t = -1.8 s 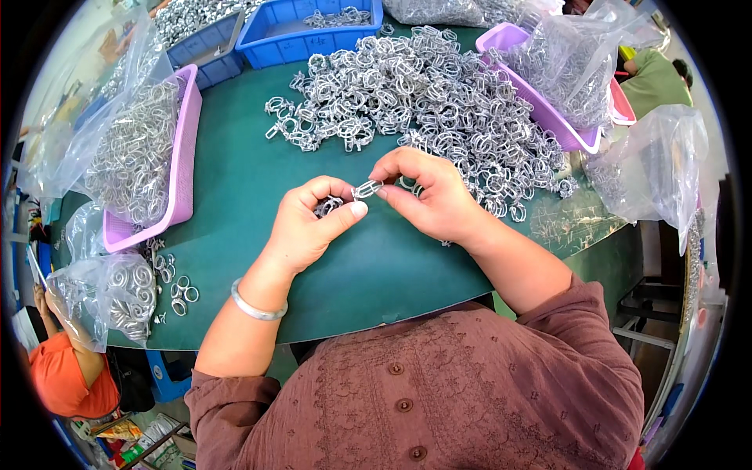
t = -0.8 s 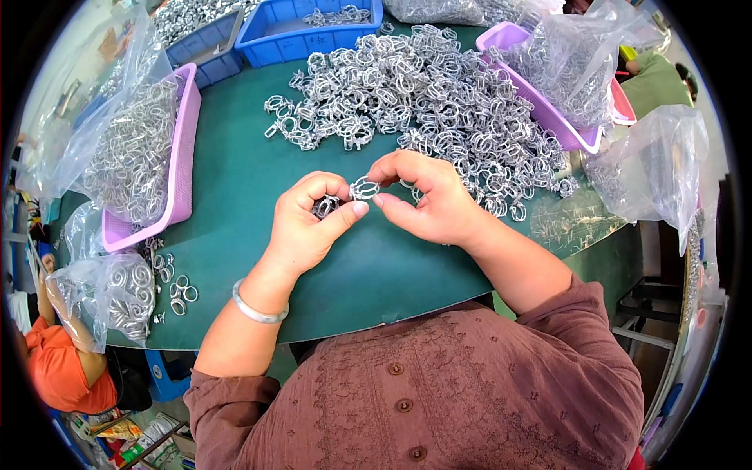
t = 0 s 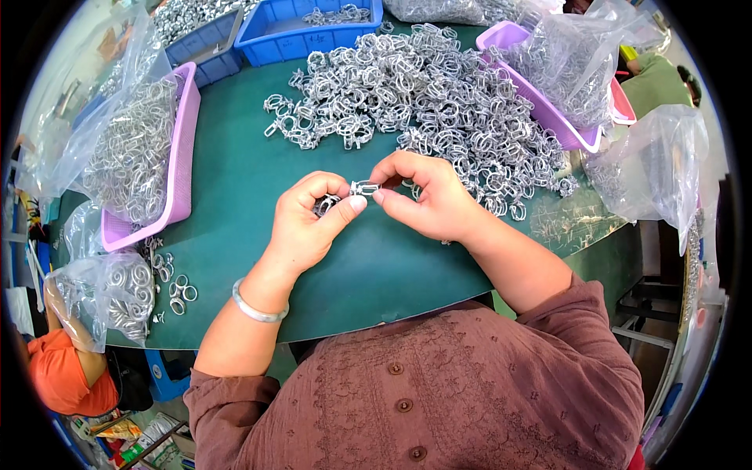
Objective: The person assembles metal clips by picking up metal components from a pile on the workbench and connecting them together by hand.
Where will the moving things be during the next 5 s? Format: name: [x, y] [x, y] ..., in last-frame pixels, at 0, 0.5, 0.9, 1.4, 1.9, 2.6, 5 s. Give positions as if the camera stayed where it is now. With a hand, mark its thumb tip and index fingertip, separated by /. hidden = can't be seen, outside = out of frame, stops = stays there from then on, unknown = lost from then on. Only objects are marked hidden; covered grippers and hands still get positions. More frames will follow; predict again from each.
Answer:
left hand: [357, 202]/[350, 196] [347, 188]/[351, 196] [355, 197]/[350, 187] [353, 198]/[351, 180] [352, 197]/[354, 177] [341, 179]/[355, 167] [292, 126]/[293, 122]
right hand: [377, 197]/[377, 182] [376, 195]/[374, 187] [379, 192]/[371, 164] [381, 191]/[372, 155] [382, 191]/[374, 158] [378, 201]/[370, 183] [382, 186]/[377, 170]

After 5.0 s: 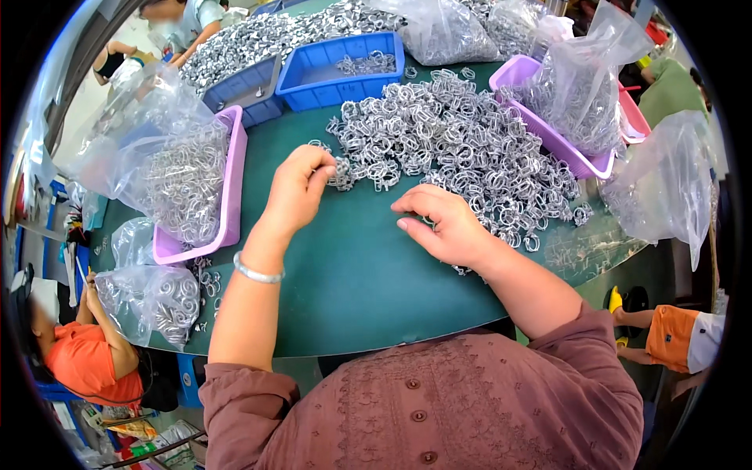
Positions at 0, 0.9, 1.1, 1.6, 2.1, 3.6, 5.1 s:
silver wire ring clip: [340, 172] [362, 232] [375, 225] [387, 223] [388, 222] [390, 220] [331, 230]
silver wire ring clip: [342, 181] [353, 236] [355, 242] [356, 236] hidden hidden [362, 232]
left hand: [328, 170]/[329, 167] [346, 222]/[351, 224] [361, 221]/[368, 219] [379, 238]/[373, 188] [378, 236]/[372, 185] [382, 233]/[376, 189] [356, 240]/[355, 209]

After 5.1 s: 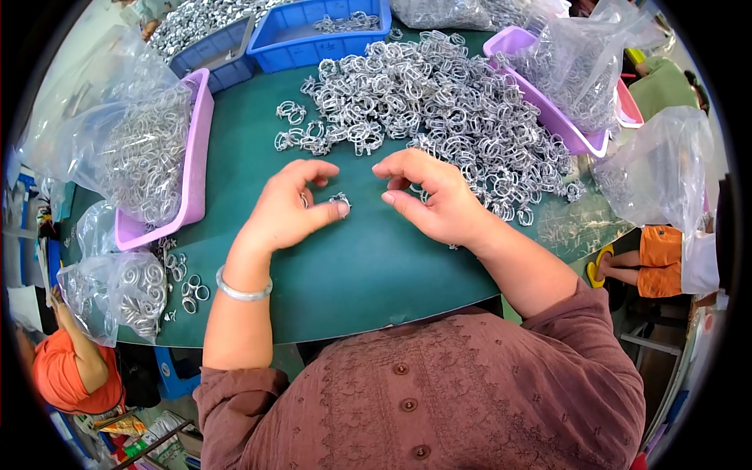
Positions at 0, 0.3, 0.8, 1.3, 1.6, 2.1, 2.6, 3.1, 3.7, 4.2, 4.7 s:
silver wire ring clip: [304, 200] [317, 208] [334, 210] [332, 207] [327, 203] [327, 201] [327, 204] [330, 204] [331, 204] [324, 202] [332, 202]
silver wire ring clip: [340, 202] [347, 199] [377, 189] [375, 186] [374, 184] [371, 184] [372, 186] [379, 190] [378, 191] [335, 171] hidden
left hand: [333, 211]/[331, 175] [341, 219]/[345, 185] [371, 212]/[361, 175] [366, 205]/[361, 185] [362, 201]/[362, 178] [360, 199]/[363, 174] [360, 199]/[364, 186] [368, 205]/[365, 184] [363, 201]/[371, 176] [316, 164]/[336, 145] [338, 151]/[331, 132]
right hand: [392, 196]/[380, 172] [386, 202]/[379, 180] [384, 206]/[375, 186] [387, 202]/[381, 172] [389, 199]/[381, 162] [390, 197]/[382, 161] [390, 189]/[388, 179] [391, 177]/[387, 185] [391, 176]/[384, 190] [406, 155]/[395, 160] [396, 167]/[393, 169]

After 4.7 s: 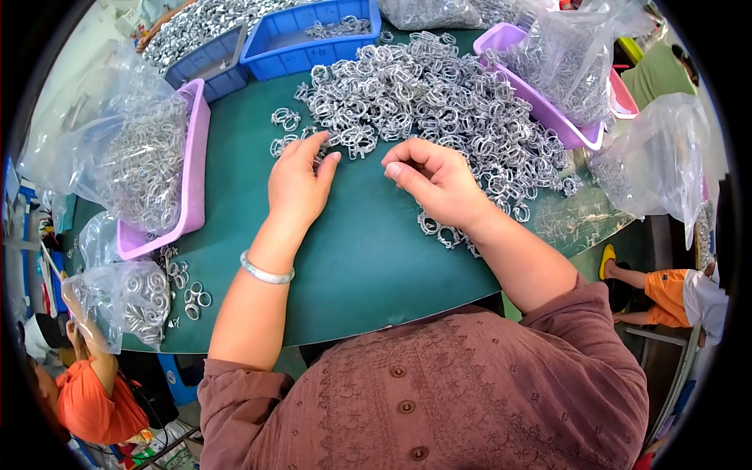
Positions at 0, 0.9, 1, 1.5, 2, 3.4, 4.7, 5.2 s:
silver wire ring clip: [329, 205] [345, 206] [347, 206] [334, 198] [333, 200] [334, 200] [338, 199] [323, 206]
silver wire ring clip: hidden [373, 172] [377, 173] [372, 181] [373, 183] [372, 187] [372, 185] [319, 176]
left hand: [335, 155]/[328, 136] [369, 200]/[374, 184] [367, 200]/[367, 177] [362, 195]/[363, 168] [360, 199]/[362, 172] [364, 203]/[361, 185] [364, 204]/[363, 179] [310, 176]/[327, 160]
right hand: [392, 168]/[389, 171] [385, 186]/[376, 170] [388, 181]/[377, 166] [388, 183]/[373, 164] [387, 186]/[374, 169] [384, 191]/[374, 181] [388, 195]/[377, 151] [386, 192]/[379, 156]

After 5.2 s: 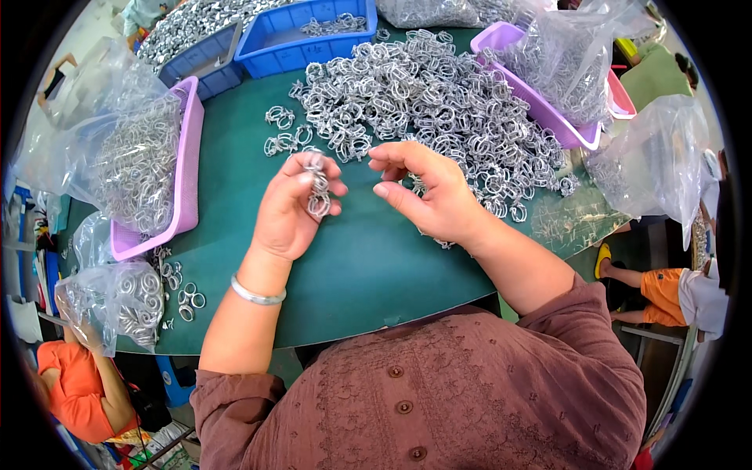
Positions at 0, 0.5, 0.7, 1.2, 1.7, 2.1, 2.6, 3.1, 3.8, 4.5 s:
silver wire ring clip: [318, 204] [274, 188] [289, 205] [326, 205] [320, 204] stops
silver wire ring clip: [315, 174] [304, 204] [307, 201] [353, 182] [373, 182] [370, 187] [367, 185] stops
left hand: [306, 174]/[323, 157] [298, 175]/[300, 172] [301, 211]/[297, 186] [363, 196]/[349, 188] [355, 198]/[354, 172] [355, 199]/[359, 175] [351, 197]/[355, 174] [353, 192]/[353, 197] [353, 191]/[352, 194] [357, 195]/[354, 192]
right hand: [382, 191]/[376, 154] [384, 188]/[377, 167] [384, 189]/[379, 171] [375, 213]/[367, 174] [380, 187]/[370, 169] [377, 200]/[364, 176] [380, 199]/[363, 173] [382, 191]/[370, 165] stops

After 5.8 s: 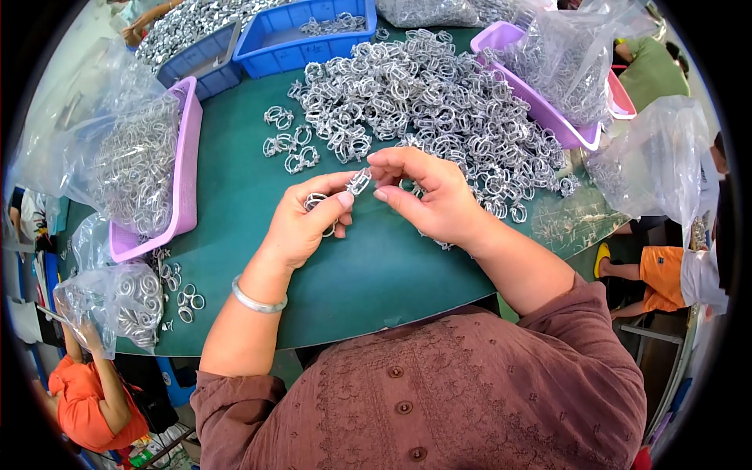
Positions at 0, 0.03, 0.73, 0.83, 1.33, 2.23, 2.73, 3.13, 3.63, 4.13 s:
silver wire ring clip: [317, 204] [317, 204] [333, 229] [332, 226] [337, 225] hidden hidden hidden hidden hidden
silver wire ring clip: hidden hidden hidden hidden hidden [270, 149] [270, 149] [270, 149] [278, 157] [334, 185]
left hand: [349, 195]/[361, 177] [349, 194]/[361, 178] [337, 187]/[360, 204] [333, 185]/[357, 203] [337, 182]/[366, 195] unknown
right hand: [382, 193]/[373, 160] [382, 193]/[373, 160] [383, 192]/[373, 169] [384, 192]/[372, 169] [383, 191]/[370, 167] [385, 192]/[370, 173] [381, 193]/[367, 174] [380, 198]/[366, 177] [379, 204]/[367, 187] [374, 210]/[359, 182]

